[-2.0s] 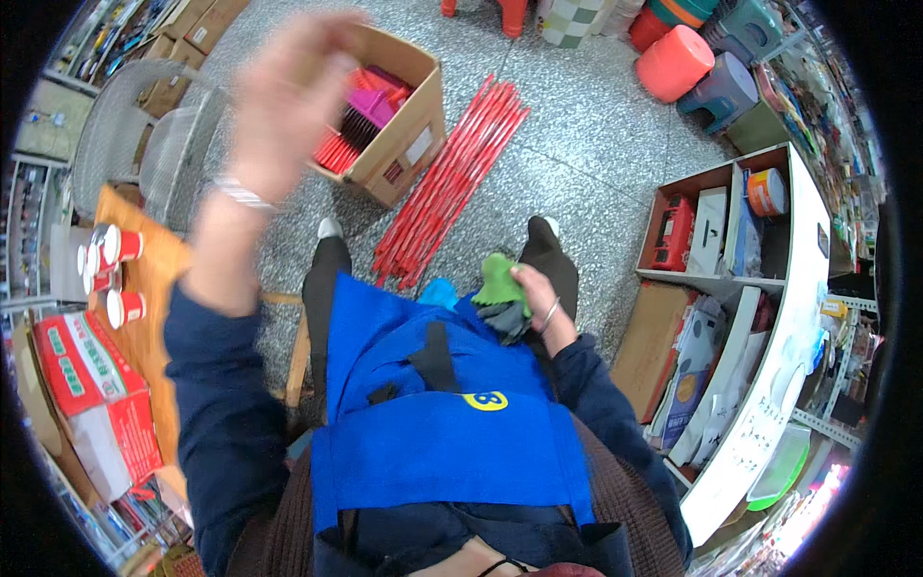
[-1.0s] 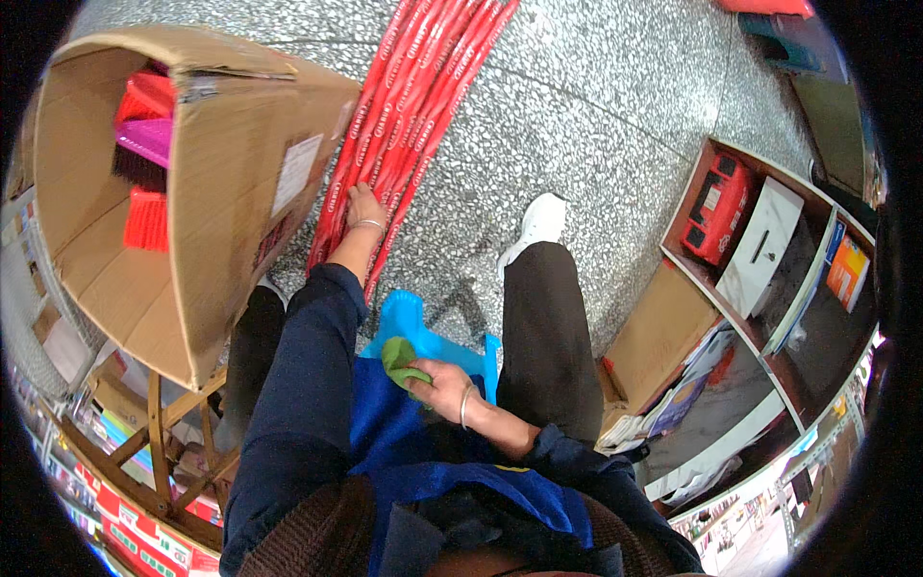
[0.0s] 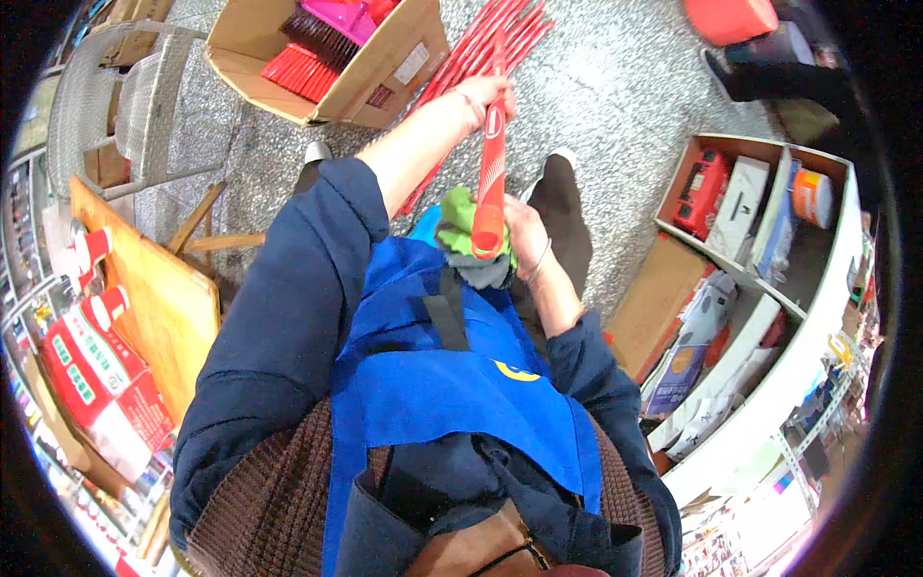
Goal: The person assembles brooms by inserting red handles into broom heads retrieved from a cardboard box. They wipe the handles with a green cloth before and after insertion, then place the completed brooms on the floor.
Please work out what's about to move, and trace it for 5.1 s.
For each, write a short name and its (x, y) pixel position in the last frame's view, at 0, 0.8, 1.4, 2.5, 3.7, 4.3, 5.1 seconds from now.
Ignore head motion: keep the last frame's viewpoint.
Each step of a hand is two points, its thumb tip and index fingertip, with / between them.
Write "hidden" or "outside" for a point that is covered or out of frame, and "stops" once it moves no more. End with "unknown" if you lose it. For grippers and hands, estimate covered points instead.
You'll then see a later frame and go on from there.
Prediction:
green and grey cloth: (461, 231) (485, 330) (629, 284) (759, 231) (838, 282) (717, 212) (510, 288)
red broom handle: (495, 137) (517, 204) (531, 140) (549, 226) (626, 228) (663, 81) (493, 191)
left hand: (512, 78)/(506, 86) (536, 204)/(529, 215) (494, 234)/(504, 203) (330, 335)/(337, 316) (383, 340)/(397, 323) (529, 248)/(523, 209) (395, 66)/(399, 133)
right hand: (494, 212)/(477, 199) (499, 310)/(485, 300) (661, 292)/(652, 265) (764, 234)/(775, 236) (839, 329)/(847, 303) (763, 262)/(777, 194) (478, 293)/(496, 205)

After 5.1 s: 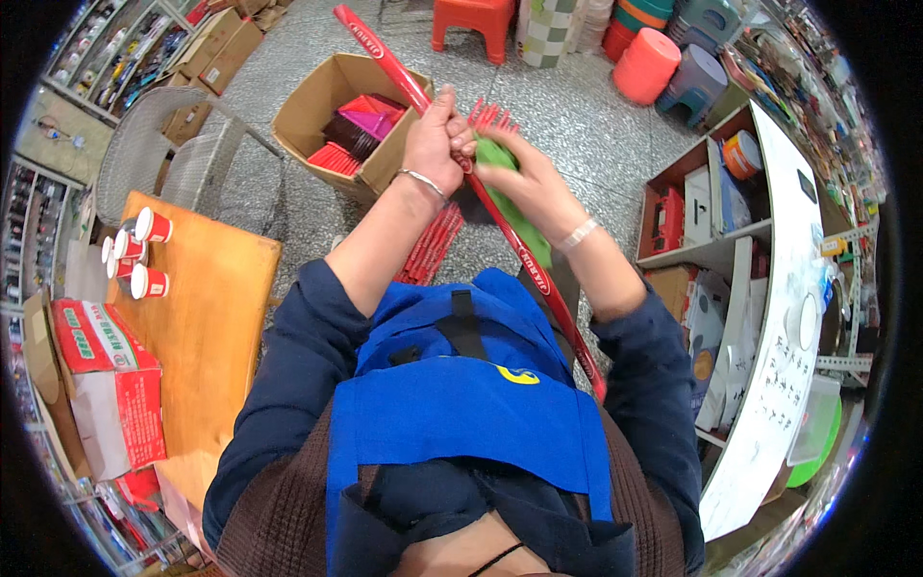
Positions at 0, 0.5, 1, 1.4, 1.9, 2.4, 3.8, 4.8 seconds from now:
green and grey cloth: (503, 195) (545, 241) (493, 290) (539, 196) (610, 244) (598, 197) (547, 228) hidden
red broom handle: (487, 202) (419, 188) (449, 194) (421, 152) (369, 127) (382, 134) (548, 122) (606, 345)
left hand: (434, 79)/(436, 107) (288, 78)/(297, 101) (373, 80)/(378, 105) (373, 75)/(380, 102) (315, 75)/(320, 96) (381, 80)/(379, 100) (578, 145)/(567, 154) (389, 166)/(385, 155)
right hand: (483, 185)/(485, 151) (519, 276)/(519, 240) (507, 297)/(501, 265) (505, 241)/(507, 203) (660, 231)/(628, 213) (643, 200)/(616, 171) (519, 230)/(532, 204) (603, 413)/(606, 416)

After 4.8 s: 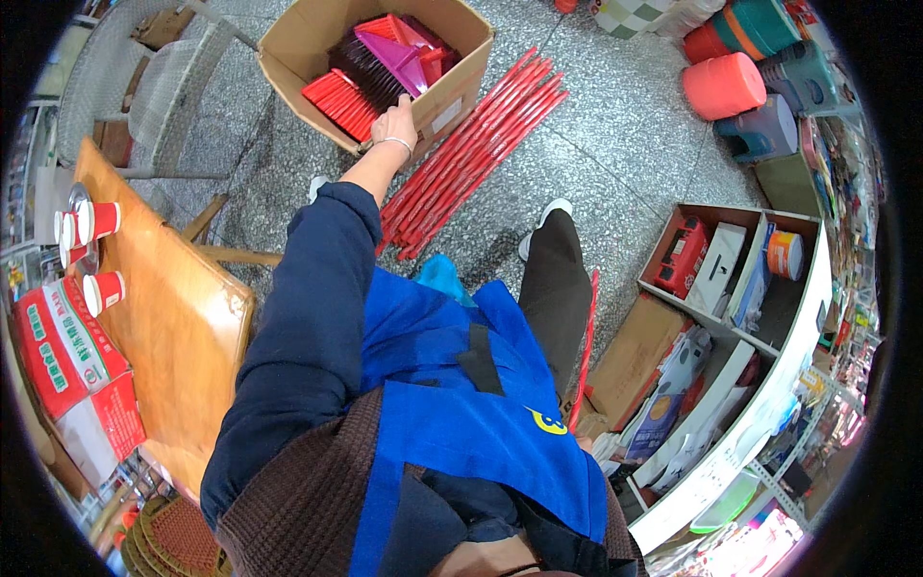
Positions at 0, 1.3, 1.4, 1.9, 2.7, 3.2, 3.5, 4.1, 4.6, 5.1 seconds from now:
green and grey cloth: hidden hidden hidden hidden hidden hidden (578, 388) (563, 356) (574, 394) (632, 370)
red broom handle: (584, 368) (601, 350) (600, 353) (605, 340) (602, 340) (594, 330) (612, 316) (579, 241) (530, 306) (741, 357)
open cardboard box of broom heads: (378, 72) (355, 104) (354, 103) (358, 94) (341, 93) (339, 83) (350, 139) stops
left hand: (406, 121)/(404, 105) (353, 144)/(358, 145) (354, 140)/(360, 140) (332, 107)/(344, 87) (328, 131)/(336, 114) (363, 155)/(371, 145) (409, 218)/(413, 209) (482, 157)/(462, 126) (484, 238)/(484, 265) (633, 322)/(643, 266)
right hand: (560, 433)/(562, 433) (571, 419)/(573, 416) (572, 420)/(575, 418) (579, 410)/(582, 411) (579, 412)/(582, 412) (572, 397)/(573, 401) (585, 385)/(590, 385) (563, 385)/(574, 374) (560, 421)/(567, 408) (630, 394)/(638, 395)

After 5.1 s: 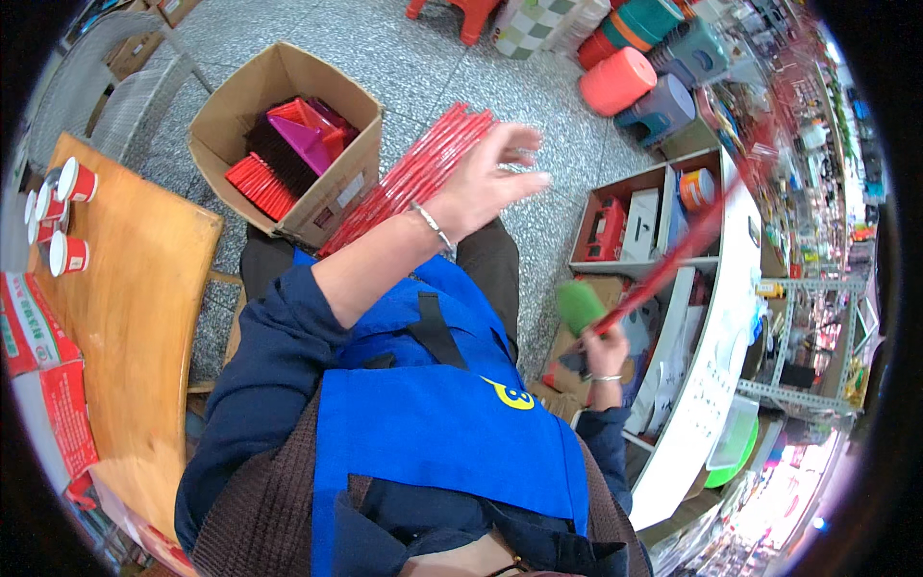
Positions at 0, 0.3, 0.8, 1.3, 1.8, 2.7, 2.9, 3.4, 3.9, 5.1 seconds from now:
green and grey cloth: (580, 306) (639, 276) (586, 320) (714, 284) (509, 327) (461, 283) (459, 281) (460, 277) (462, 283) (475, 313)
red broom handle: (678, 257) (653, 318) (561, 257) (740, 328) (488, 233) (479, 215) (475, 218) (476, 216) (481, 204) (481, 234)
purple broom head with brown bristles: (294, 143) (294, 143) (294, 143) (294, 143) (294, 143) (297, 148) (293, 156) (306, 105) outside (472, 28)
left hand: (544, 180)/(539, 145) (501, 255)/(502, 244) (487, 187)/(497, 159) (536, 248)/(540, 203) (477, 145)/(481, 160) (311, 149)/(318, 134) (315, 161)/(319, 156) (280, 110)/(279, 105) outside (453, 66)/(465, 68)
right hand: (587, 330)/(595, 327) (653, 319)/(658, 313) (622, 333)/(618, 318) (729, 312)/(731, 312) (513, 350)/(516, 348) (476, 280)/(484, 282) (474, 278)/(479, 278) (472, 279)/(479, 280) (479, 291)/(491, 297) (494, 323)/(501, 326)

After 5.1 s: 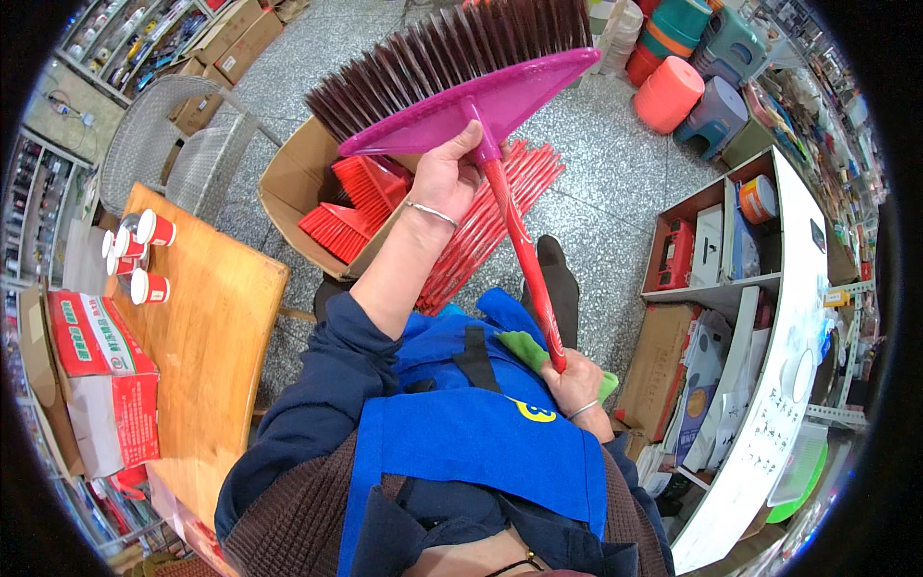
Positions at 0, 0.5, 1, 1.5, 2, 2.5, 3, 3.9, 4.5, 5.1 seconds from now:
green and grey cloth: (528, 351) (511, 364) (514, 372) (511, 335) (506, 283) (538, 353) (580, 164) (557, 286) (646, 303) (556, 338)
red broom handle: (532, 274) (535, 280) (541, 289) (529, 284) (536, 290) (552, 301) (554, 336) (544, 334) (525, 357) (540, 331)
purple broom head with brown bristles: (461, 89) (476, 78) (477, 81) (467, 92) (485, 124) (527, 124) (502, 168) (480, 167) (458, 167) (491, 154)
left hand: (471, 120)/(486, 118) (477, 127)/(499, 125) (466, 134)/(498, 133) (482, 133)/(492, 127) (509, 162)/(510, 152) (517, 181)/(551, 194) (543, 217)/(547, 215) (539, 217)/(540, 225) (488, 209)/(486, 222) (523, 189)/(525, 206)
right hand: (546, 360)/(554, 364) (531, 362)/(543, 366) (551, 338)/(526, 329) (518, 313)/(534, 275) (521, 291)/(543, 249) (560, 294)/(524, 274) (594, 240)/(599, 210) (571, 263)/(572, 253) (688, 277)/(675, 273) (556, 326)/(562, 315)

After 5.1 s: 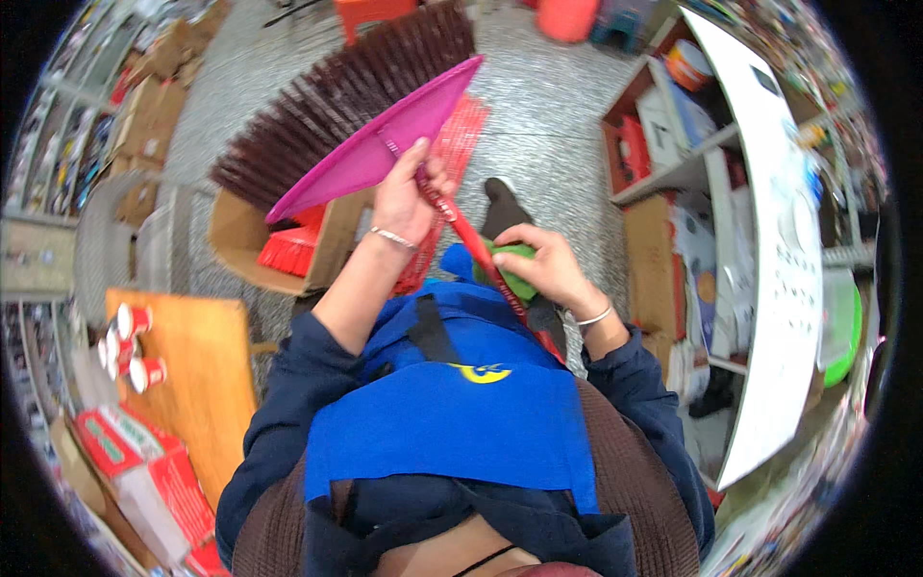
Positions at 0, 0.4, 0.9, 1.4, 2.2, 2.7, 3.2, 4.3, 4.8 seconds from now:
green and grey cloth: (512, 270) (527, 255) (450, 293) (432, 309) (461, 296) (444, 288) (434, 281) (447, 280) (455, 295)
red broom handle: (490, 268) (452, 242) (459, 245) (459, 251) (465, 252) (466, 241) (446, 234) (453, 237) (461, 254)
purple broom head with brown bristles: (361, 123) (300, 123) (297, 129) (302, 101) (296, 119) (317, 107) (303, 137) (316, 156) (324, 163)
left hand: (417, 141)/(425, 156) (350, 125)/(371, 132) (323, 145)/(367, 135) (317, 131)/(364, 135) (320, 139)/(363, 129) (341, 129)/(382, 126) (359, 144)/(391, 144) (370, 158)/(390, 158) (375, 170)/(395, 168)
right hand: (505, 257)/(510, 245) (453, 258)/(461, 233) (460, 275)/(450, 245) (453, 270)/(452, 242) (459, 277)/(450, 243) (452, 254)/(459, 217) (441, 255)/(438, 208) (443, 247)/(459, 232) (448, 266)/(446, 257)

